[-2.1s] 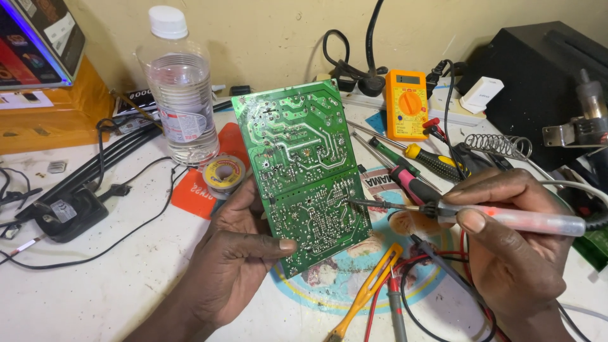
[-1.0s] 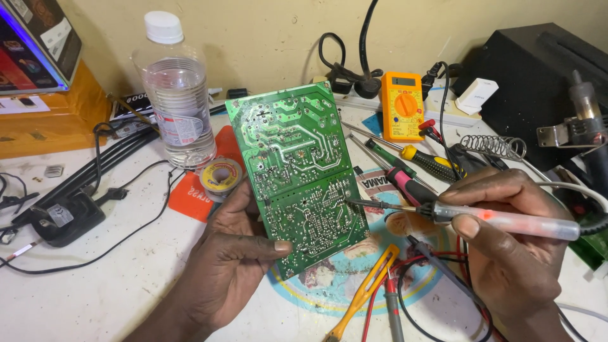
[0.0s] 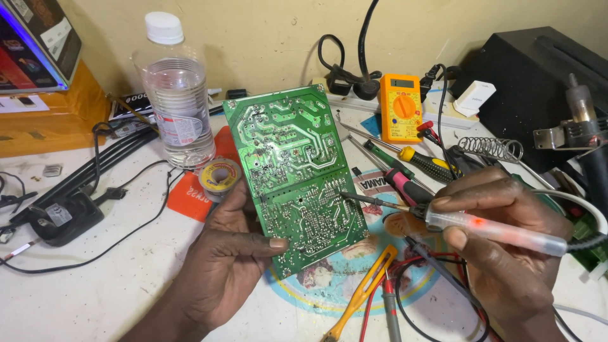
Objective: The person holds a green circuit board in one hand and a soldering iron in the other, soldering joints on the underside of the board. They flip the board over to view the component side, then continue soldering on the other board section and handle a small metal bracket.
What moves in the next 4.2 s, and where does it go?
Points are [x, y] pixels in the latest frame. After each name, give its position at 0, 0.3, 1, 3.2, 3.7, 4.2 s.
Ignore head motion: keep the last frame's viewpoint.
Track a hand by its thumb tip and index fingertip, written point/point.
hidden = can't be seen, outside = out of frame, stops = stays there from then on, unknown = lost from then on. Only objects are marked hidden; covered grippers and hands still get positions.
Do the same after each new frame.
soldering iron with clear handle: [465, 224] [465, 224] outside [596, 169] stops
right hand: [453, 228]/[448, 204] [447, 226]/[444, 207] outside [484, 174]/[491, 162] unknown

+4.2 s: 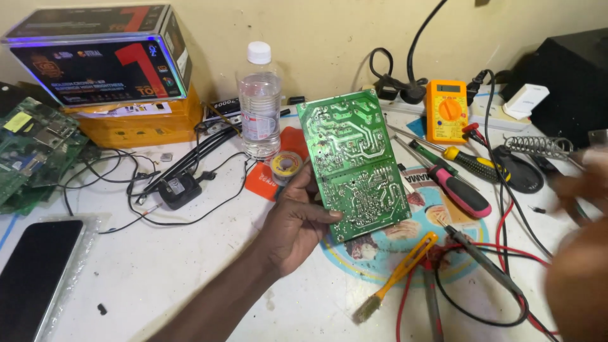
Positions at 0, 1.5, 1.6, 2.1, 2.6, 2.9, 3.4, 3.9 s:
green and yellow circuit board: [354, 165] [388, 220] [389, 217] [406, 200] [393, 170] [403, 166] [407, 171] [411, 172]
left hand: [341, 217]/[338, 160] [367, 246]/[369, 215] [367, 250]/[367, 211] [350, 207]/[348, 175] [377, 197]/[375, 164] [381, 217]/[361, 156] [378, 231]/[370, 155] [370, 244]/[378, 157]
right hand: [584, 198]/[577, 164] [411, 223]/[424, 187] [420, 214]/[430, 204] [401, 218]/[407, 179] [406, 183]/[397, 170] [411, 190]/[400, 173] [418, 193]/[402, 173] [427, 191]/[410, 172]

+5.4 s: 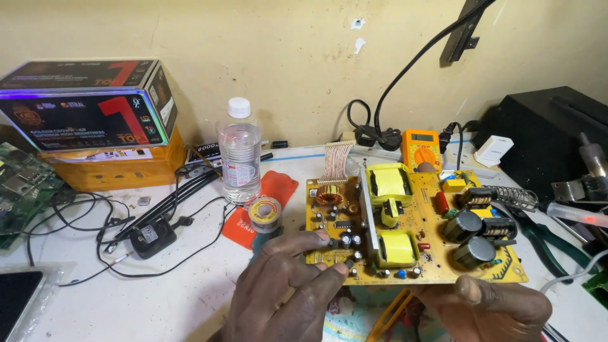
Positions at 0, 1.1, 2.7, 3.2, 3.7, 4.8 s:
green and yellow circuit board: [413, 228] [425, 241] [421, 241] [416, 242] [416, 241] [351, 270]
left hand: [333, 267]/[344, 270] [361, 284]/[367, 300] [318, 265]/[319, 225] [303, 281]/[314, 228] [299, 277]/[314, 224] [354, 306]/[318, 194]
right hand: [461, 271]/[414, 225] [462, 290]/[468, 199] unknown

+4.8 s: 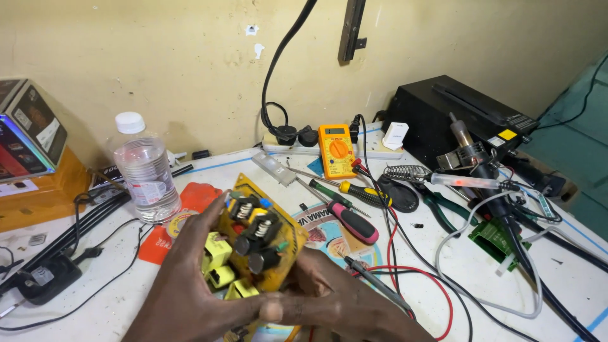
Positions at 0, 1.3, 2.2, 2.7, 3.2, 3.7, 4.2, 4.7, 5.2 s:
green and yellow circuit board: [249, 258] [237, 282] [244, 294] stops
soldering iron with clear handle: [450, 180] [450, 180] [450, 180] [450, 180] [489, 167] [393, 186] [358, 207] [359, 205] [348, 219]
small black transistor: hidden hidden [287, 250] [271, 246] [247, 241] [250, 240] stops
left hand: [267, 292]/[224, 194] [283, 297]/[245, 225] [272, 264]/[277, 232] [266, 257]/[274, 233] [242, 240]/[244, 234] [241, 244]/[249, 232] [246, 248]/[253, 232] [250, 249]/[253, 233] [251, 250]/[256, 232]
right hand: [266, 303]/[238, 249] [313, 225]/[295, 211] [305, 242]/[295, 230] [401, 174]/[401, 174] [498, 151]/[493, 156] [392, 178]/[384, 177] [359, 204]/[353, 204] [371, 208]/[358, 201] [359, 230]/[344, 216]

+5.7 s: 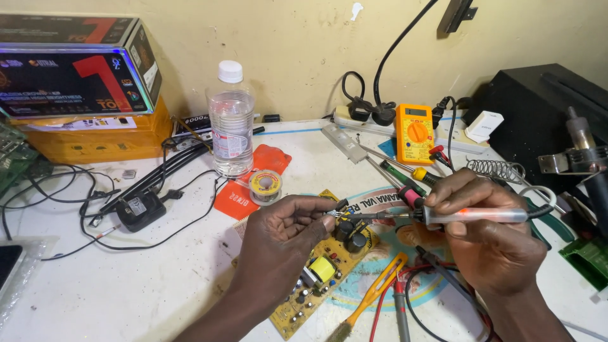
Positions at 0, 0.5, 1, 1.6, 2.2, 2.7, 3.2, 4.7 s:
soldering iron with clear handle: [448, 215] [458, 208] [437, 204] [426, 207] [429, 210] [453, 204] [440, 214] [434, 217]
small black transistor: [334, 212] [325, 206] [321, 200] [321, 202] [322, 203] [323, 203] [323, 203] [321, 199]
left hand: [334, 221]/[338, 206] [328, 214]/[323, 200] [321, 207]/[313, 200] [322, 208]/[315, 200] [326, 210]/[318, 201] [323, 209]/[321, 202] [325, 211]/[316, 202] [318, 202]/[316, 200]
right hand: [459, 228]/[446, 211] [467, 202]/[465, 197] [432, 213]/[444, 196] [421, 217]/[434, 200] [421, 219]/[436, 205] [441, 206]/[461, 195] [430, 216]/[445, 207] [421, 218]/[438, 214]

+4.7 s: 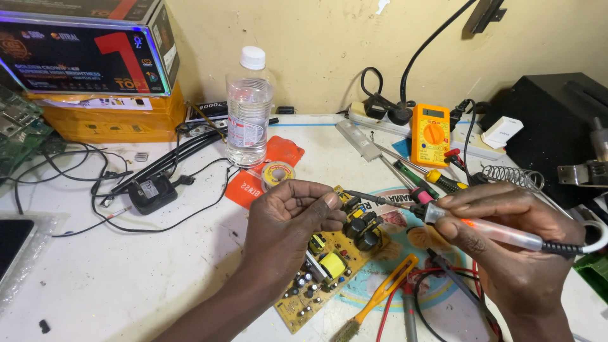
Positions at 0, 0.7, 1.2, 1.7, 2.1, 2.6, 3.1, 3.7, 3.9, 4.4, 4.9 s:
soldering iron with clear handle: [456, 220] outside outside [563, 184] stops
flat silver metal bracket: [357, 140] [357, 140] [357, 140] [357, 140] [357, 140] [357, 140] [365, 145] [363, 117] [371, 176] [377, 217] [393, 225]
small black transistor: [337, 194] [338, 197] [343, 201] [345, 206] [354, 228] [360, 222] [446, 184] [473, 180] [441, 189] [428, 190] [402, 206]
left hand: [334, 197]/[332, 195] [333, 200]/[336, 192] [341, 207]/[339, 197] [342, 209]/[340, 201] [353, 222]/[353, 217] [352, 227]/[354, 212] [350, 155]/[376, 132] [375, 129]/[371, 117] [389, 165]/[377, 165] [389, 224]/[374, 183] [403, 232]/[390, 182]
right hand: [442, 220]/[461, 217] outside outside [499, 192]/[507, 222] [355, 241]/[359, 232] [365, 232]/[367, 227] [448, 190]/[463, 186] [467, 185]/[480, 179] [439, 195]/[448, 188] [430, 204]/[433, 185] [406, 218]/[408, 200]

